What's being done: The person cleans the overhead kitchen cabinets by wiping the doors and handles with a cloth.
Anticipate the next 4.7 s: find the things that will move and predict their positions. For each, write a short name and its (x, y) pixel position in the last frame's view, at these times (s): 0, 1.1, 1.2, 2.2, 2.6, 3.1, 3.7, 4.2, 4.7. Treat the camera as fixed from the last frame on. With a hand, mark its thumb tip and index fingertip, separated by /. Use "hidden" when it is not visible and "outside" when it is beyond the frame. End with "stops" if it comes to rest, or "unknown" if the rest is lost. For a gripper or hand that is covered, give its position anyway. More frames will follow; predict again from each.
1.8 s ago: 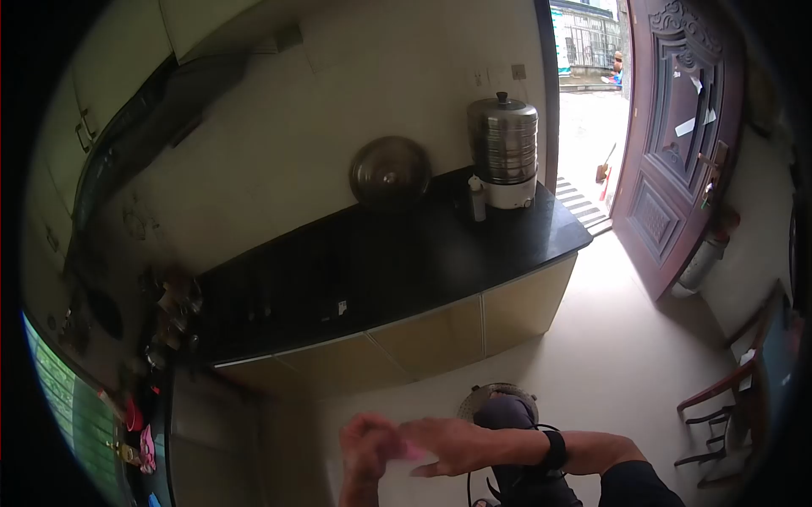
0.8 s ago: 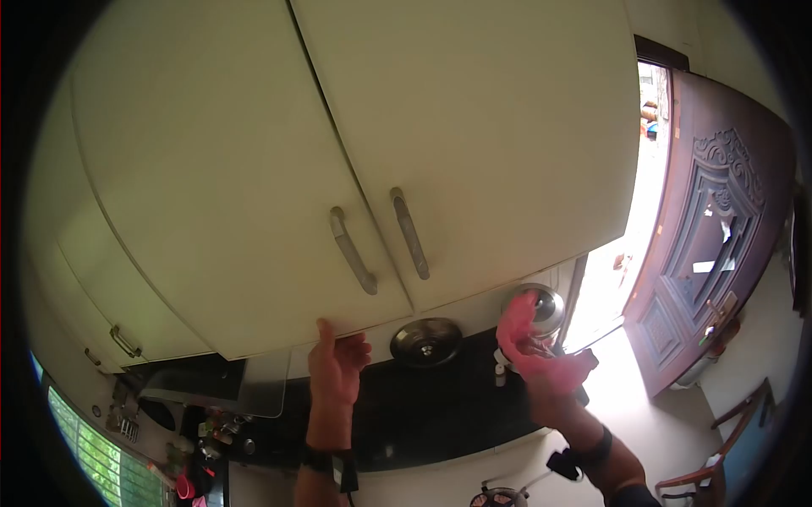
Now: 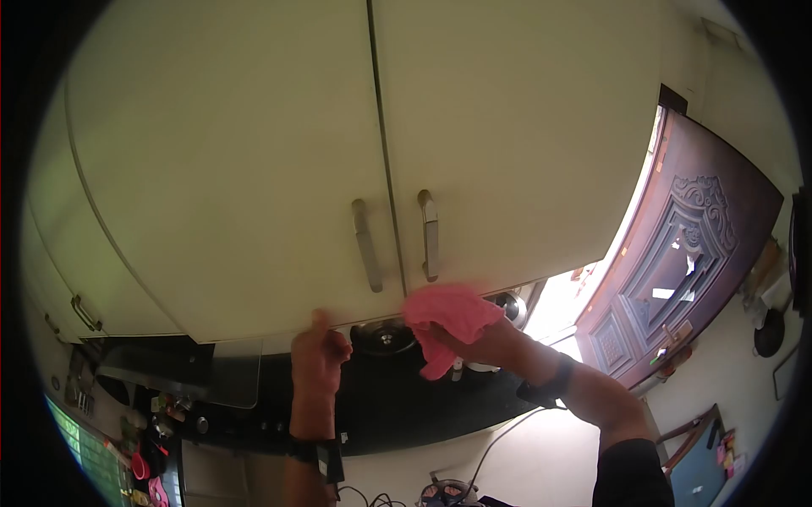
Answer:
pink cleaning cloth: (449, 317) (466, 291) (458, 280) (422, 223) (451, 262) (495, 215) (404, 295) (318, 224) (371, 221)
left hand: (314, 309)/(332, 323) (316, 313)/(331, 326) (316, 313)/(331, 328) (320, 312)/(330, 330) (320, 310)/(332, 331) (311, 332)/(316, 343) (294, 314)/(290, 320) (294, 308)/(293, 335) (284, 308)/(285, 337)
right hand: (439, 327)/(427, 311) (434, 305)/(429, 279) (432, 288)/(429, 259) (431, 208)/(436, 194) (448, 226)/(440, 219) (508, 165)/(504, 160) (412, 262)/(413, 253) (341, 222)/(338, 219) (386, 202)/(384, 194)

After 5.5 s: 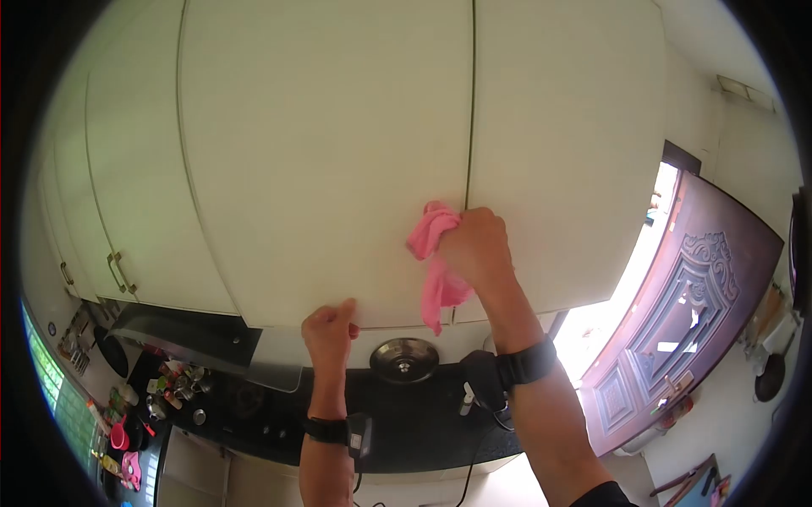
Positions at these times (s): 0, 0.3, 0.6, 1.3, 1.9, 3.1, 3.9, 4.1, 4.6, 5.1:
pink cleaning cloth: (436, 247) (513, 248) (458, 247) (400, 271) (460, 231) (465, 97) outside outside (462, 26) outside
left hand: (350, 301)/(350, 326) (349, 302)/(348, 329) (349, 303)/(348, 331) (350, 305)/(348, 330) (351, 311)/(350, 338) (354, 314)/(356, 340) (355, 310)/(358, 344) (360, 310)/(366, 342) (360, 314)/(364, 347) (365, 302)/(365, 337)
right hand: (449, 236)/(455, 243) (530, 245)/(529, 228) (452, 260)/(454, 231) (412, 280)/(408, 271) (480, 240)/(476, 205) (487, 104)/(488, 59) outside outside (483, 23)/outside outside

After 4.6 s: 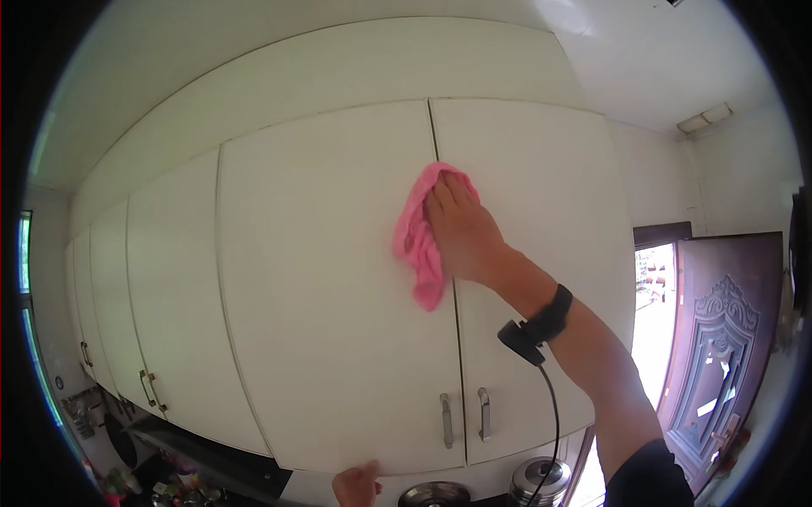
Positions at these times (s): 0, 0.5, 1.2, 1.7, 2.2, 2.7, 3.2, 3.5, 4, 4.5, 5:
pink cleaning cloth: (420, 231) (405, 177) (451, 362) (408, 343) (406, 273) (412, 253) (379, 153) (366, 152) (268, 179) (379, 142) (250, 172)
right hand: (436, 223)/(432, 190) (421, 179)/(420, 144) (468, 358)/(452, 337) (435, 340)/(412, 312) (428, 277)/(418, 235) (433, 239)/(421, 206) (390, 151)/(401, 112) (371, 148)/(379, 114) (270, 175)/(273, 141) (387, 137)/(394, 106) (253, 163)/(258, 132)

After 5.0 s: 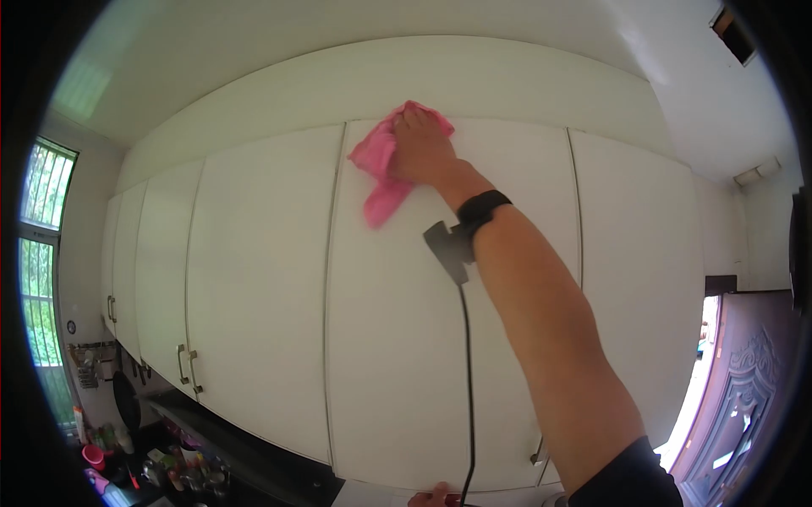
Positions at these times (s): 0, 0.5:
pink cleaning cloth: (384, 157) (544, 158)
right hand: (393, 149)/(399, 118) (554, 157)/(559, 130)

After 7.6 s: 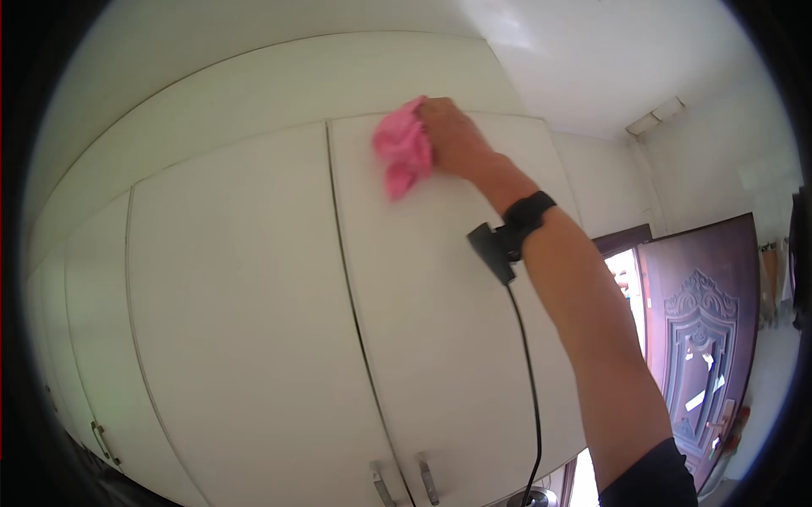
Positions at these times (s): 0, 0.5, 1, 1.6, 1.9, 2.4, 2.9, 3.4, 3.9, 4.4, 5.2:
pink cleaning cloth: hidden hidden hidden (447, 234) (449, 262) outside (331, 470) (287, 261) (206, 191) (156, 213) (151, 213)

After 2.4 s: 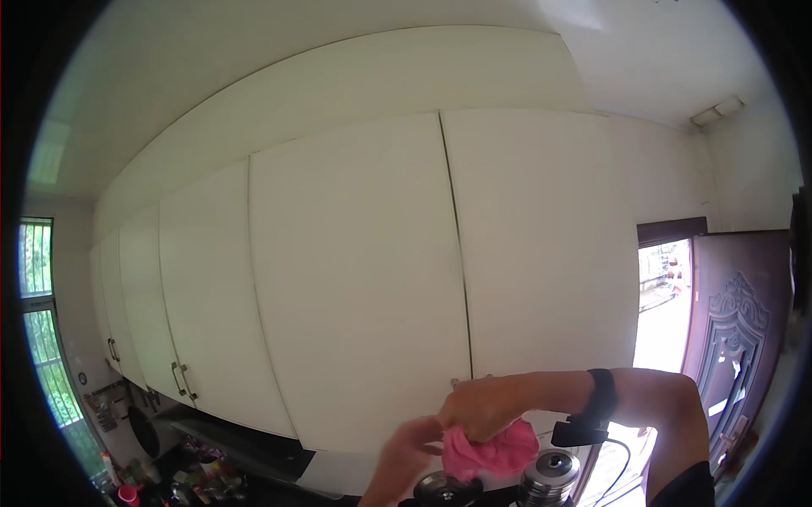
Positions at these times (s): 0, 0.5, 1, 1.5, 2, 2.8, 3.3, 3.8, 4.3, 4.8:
pink cleaning cloth: (490, 451) (436, 409) (408, 223) (311, 154) (251, 174) (244, 175) (346, 142) (240, 194) (263, 286) (284, 328)
left hand: (429, 442)/(437, 428) (399, 391)/(393, 383) (384, 396)/(347, 370) (394, 398)/(351, 372) (390, 395)/(352, 371) (392, 392)/(355, 371) (394, 393)/(352, 370) (390, 390)/(352, 369) (398, 419)/(360, 397) (401, 474)/(370, 455)
right hand: (470, 427)/(458, 426) (442, 387)/(446, 395) (418, 227)/(414, 207) (312, 162)/(320, 142) (260, 179)/(260, 162) (251, 180)/(250, 163) (344, 152)/(351, 136) (246, 204)/(244, 186) (279, 298)/(275, 285) (307, 333)/(302, 327)

